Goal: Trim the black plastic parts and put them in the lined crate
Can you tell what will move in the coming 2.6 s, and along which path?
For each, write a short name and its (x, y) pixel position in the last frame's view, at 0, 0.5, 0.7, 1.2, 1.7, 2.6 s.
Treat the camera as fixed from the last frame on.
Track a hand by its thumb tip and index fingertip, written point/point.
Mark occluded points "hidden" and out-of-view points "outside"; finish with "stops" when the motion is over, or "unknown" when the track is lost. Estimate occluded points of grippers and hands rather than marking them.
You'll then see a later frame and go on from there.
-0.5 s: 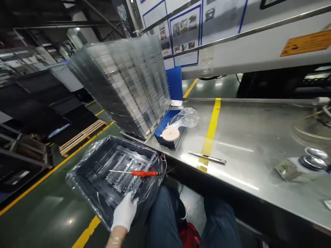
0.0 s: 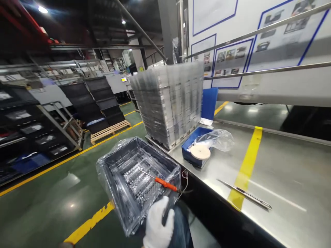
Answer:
black plastic housing: (173, 224) outside (197, 242) outside (194, 240) outside
silver utility knife: (246, 195) (246, 195) (236, 188) (275, 210) outside outside
left hand: (169, 211)/(167, 201) outside (198, 238)/(201, 230) outside/(214, 231) (186, 208)/(198, 213) (183, 210)/(194, 219)

